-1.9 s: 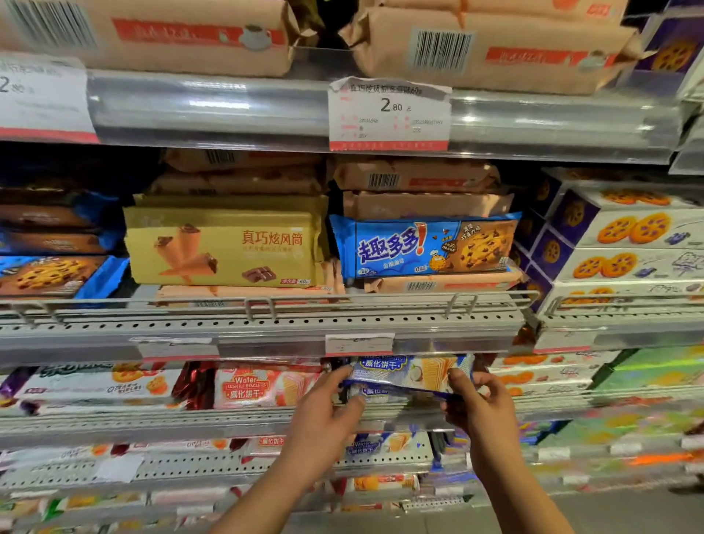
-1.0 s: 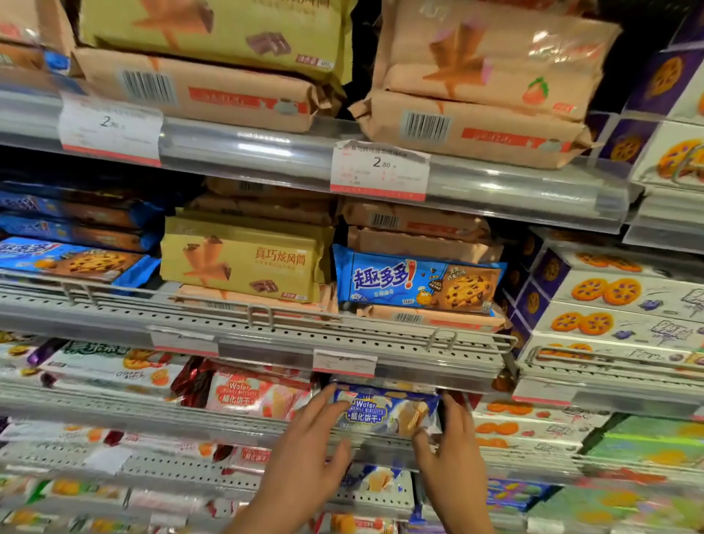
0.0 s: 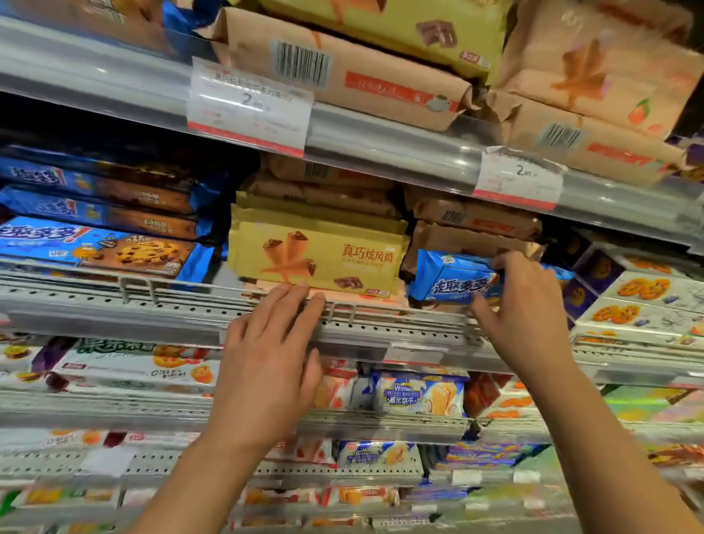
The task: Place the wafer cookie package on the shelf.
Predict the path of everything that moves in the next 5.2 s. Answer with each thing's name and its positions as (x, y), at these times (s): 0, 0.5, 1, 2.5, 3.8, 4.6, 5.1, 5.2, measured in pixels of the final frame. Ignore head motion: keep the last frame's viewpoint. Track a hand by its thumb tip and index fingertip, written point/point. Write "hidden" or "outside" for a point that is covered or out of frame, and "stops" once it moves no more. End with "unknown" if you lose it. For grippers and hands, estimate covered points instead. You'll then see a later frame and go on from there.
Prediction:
blue chocolate chip cookie package: (492, 282) (481, 276) (416, 351) (281, 27) outside outside stops
peach-colored cone wafer package: outside outside outside outside (70, 161) (154, 276) (384, 374) (435, 401)
left hand: (310, 353)/(311, 298) (309, 356)/(312, 301) (301, 356)/(312, 304) outside outside (20, 311)/(81, 238) (247, 337)/(250, 307) (310, 364)/(307, 347)
right hand: (479, 299)/(495, 276) (501, 298)/(500, 263) (436, 352)/(424, 313) outside outside (26, 279)/(32, 196) (465, 441)/(491, 404) (545, 490)/(570, 460)

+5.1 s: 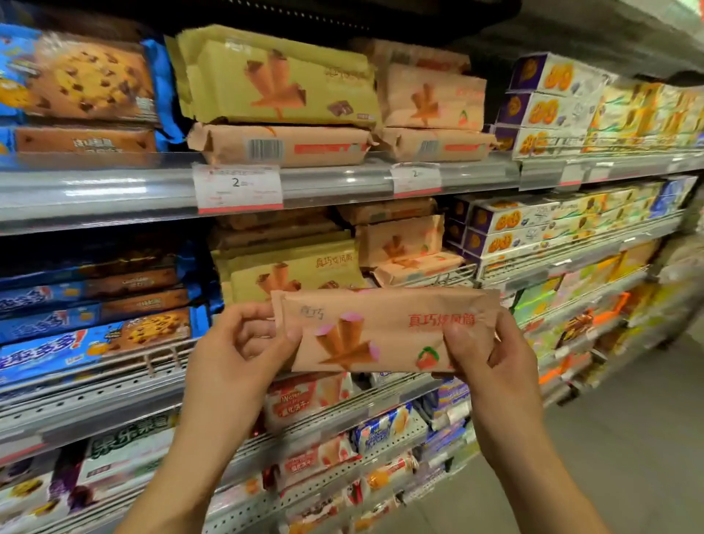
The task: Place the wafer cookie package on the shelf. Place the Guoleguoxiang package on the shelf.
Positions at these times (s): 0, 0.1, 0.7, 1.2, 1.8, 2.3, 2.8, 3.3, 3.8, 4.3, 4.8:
peach-colored cone wafer package: (385, 330) (420, 334) (456, 303) (423, 252) (408, 253) (412, 249) (412, 249) (412, 249) hidden hidden hidden
left hand: (302, 332)/(288, 318) (344, 336)/(333, 331) (440, 322)/(417, 277) (420, 255)/(386, 234) (424, 278)/(408, 266) (381, 341)/(341, 326) (243, 396)/(191, 353) (179, 424)/(126, 367) (91, 456)/(46, 402) outside outside
right hand: (449, 329)/(453, 310) (494, 336)/(501, 322) (513, 316)/(524, 289) (461, 264)/(466, 236) (461, 282)/(454, 250) (433, 319)/(417, 282) (403, 315)/(406, 288) (286, 377)/(269, 324) (237, 375)/(234, 338) (209, 350)/(227, 332) outside

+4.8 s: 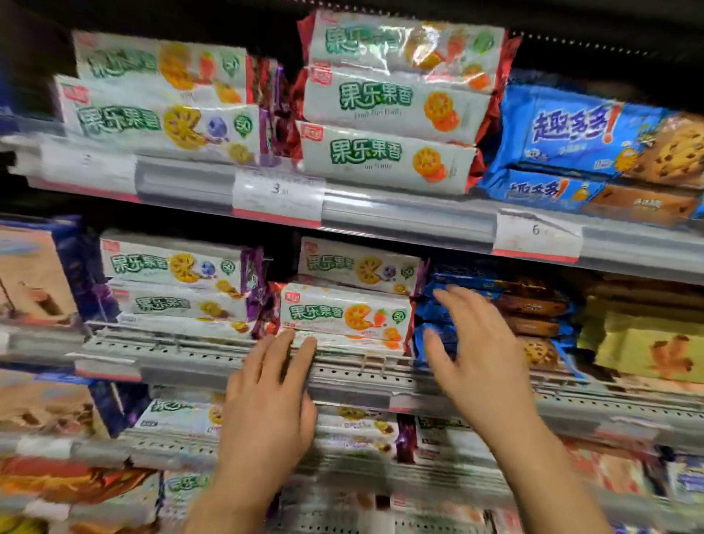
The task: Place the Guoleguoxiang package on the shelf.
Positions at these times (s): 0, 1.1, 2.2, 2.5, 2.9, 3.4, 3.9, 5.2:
white and purple Guoleguoxiang blueberry package: (361, 268) (378, 305) (293, 168) (331, 144) (329, 125) (321, 111) outside (172, 66)
white and red Guoleguoxiang strawberry package: (167, 68) (167, 68) (177, 66) outside (89, 142) (96, 187) (74, 201) (267, 339)
left hand: (304, 399)/(306, 345) (301, 381)/(309, 356) (192, 69)/(170, 20) outside (96, 142)/(116, 120) (120, 155)/(123, 167) (80, 157)/(97, 177) (241, 338)/(247, 293)
right hand: (431, 330)/(439, 296) (438, 323)/(441, 329) (357, 226)/(373, 212) (389, 210)/(413, 188) (387, 184)/(416, 162) (372, 168)/(403, 140) outside (307, 343)/(339, 313)

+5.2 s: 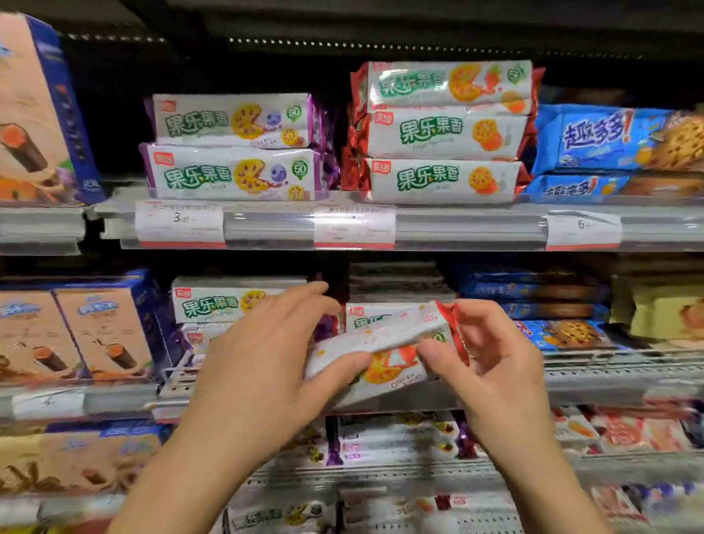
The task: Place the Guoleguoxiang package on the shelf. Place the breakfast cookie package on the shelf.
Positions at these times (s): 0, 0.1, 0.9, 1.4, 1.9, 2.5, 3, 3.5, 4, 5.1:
white and red Guoleguoxiang strawberry package: (380, 355) (393, 360) (432, 285) (406, 278) (402, 282) (402, 282) (402, 282) (402, 282) (402, 282) hidden
left hand: (366, 356)/(345, 316) (349, 360)/(327, 323) (404, 330)/(387, 278) (397, 322)/(377, 292) (398, 350)/(381, 318) (474, 533)/(463, 493) (445, 529)/(436, 472) (439, 515)/(431, 458) (452, 523)/(428, 463) outside
right hand: (421, 352)/(436, 321) (448, 354)/(468, 338) (487, 279)/(483, 285) (457, 277)/(469, 265) (493, 314)/(496, 284) (525, 381)/(513, 353) (525, 387)/(510, 352) (580, 494)/(554, 452) outside outside

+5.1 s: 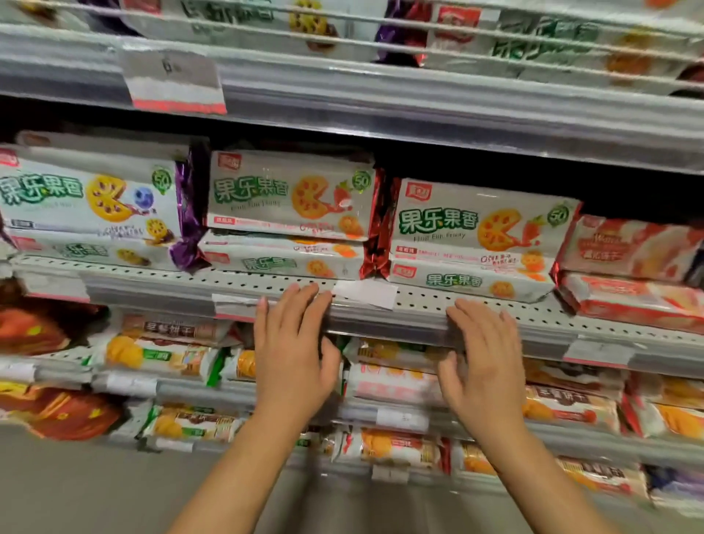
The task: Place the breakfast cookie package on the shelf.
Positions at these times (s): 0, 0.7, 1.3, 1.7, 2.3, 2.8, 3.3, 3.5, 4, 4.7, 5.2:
green-trimmed breakfast cookie package: (401, 356) (403, 353) (367, 383) (247, 413) (153, 409) (145, 433) (170, 421) (170, 419) (221, 419) (231, 433) (223, 424)
red-trimmed breakfast cookie package: (171, 328) (171, 328) (171, 328) (171, 328) (171, 328) (164, 323) (166, 322) (193, 347) (387, 362) (397, 342) (408, 345)
left hand: (324, 340)/(324, 296) (321, 347)/(324, 300) (260, 438)/(265, 418) (237, 425)/(259, 405) (167, 405)/(177, 391) (137, 412)/(158, 398) (158, 405)/(174, 399) (162, 409)/(185, 399) (219, 410)/(234, 398) (223, 428)/(237, 410) (215, 415)/(235, 401)
right hand: (453, 351)/(453, 314) (414, 369)/(422, 357) (384, 418)/(401, 381) (273, 445)/(290, 397) (199, 398)/(208, 362) (179, 337)/(191, 304) (179, 345)/(195, 328) (200, 362)/(218, 352) (389, 390)/(418, 368) (399, 371)/(396, 326) (330, 384)/(333, 373)

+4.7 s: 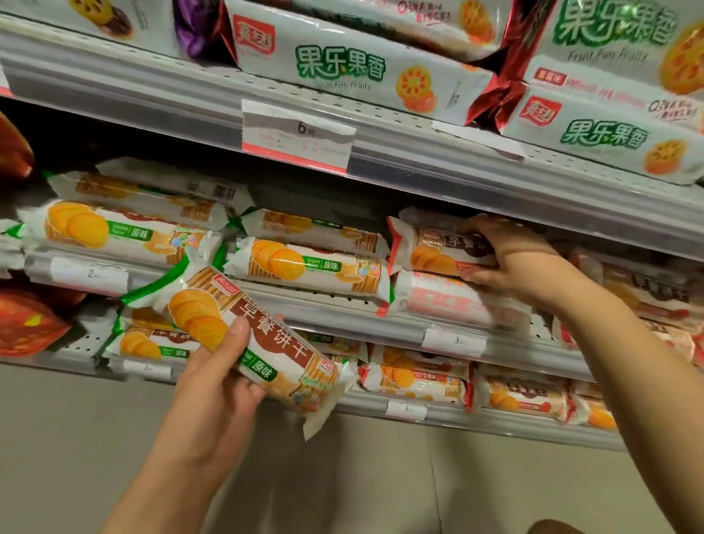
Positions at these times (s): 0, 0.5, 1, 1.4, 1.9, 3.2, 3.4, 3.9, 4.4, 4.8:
green-trimmed breakfast cookie package: (251, 336) (237, 322) (203, 291) (206, 204) (137, 184) (155, 169) (155, 169) (155, 169) hidden hidden
red-trimmed breakfast cookie package: (456, 249) (469, 256) (469, 256) (469, 256) (469, 256) (469, 256) (469, 256) hidden hidden hidden
white paper label: (479, 139) (479, 139) (479, 139) (479, 139) (479, 139) (383, 176) (297, 64) (288, 84) hidden hidden
left hand: (242, 327)/(254, 311) (230, 308)/(249, 301) (213, 282)/(230, 273) (273, 345)/(263, 296) (282, 365)/(266, 308) (350, 247)/(344, 192) (379, 163)/(360, 98) (366, 161)/(351, 121) (281, 120)/(347, 62) outside
right hand: (462, 282)/(461, 228) (398, 277)/(395, 268) (256, 343)/(257, 285) (260, 252)/(274, 203) (187, 213)/(189, 175) (421, 247)/(430, 180) (441, 278)/(425, 236) (479, 215)/(497, 158) (558, 167)/(513, 143) outside

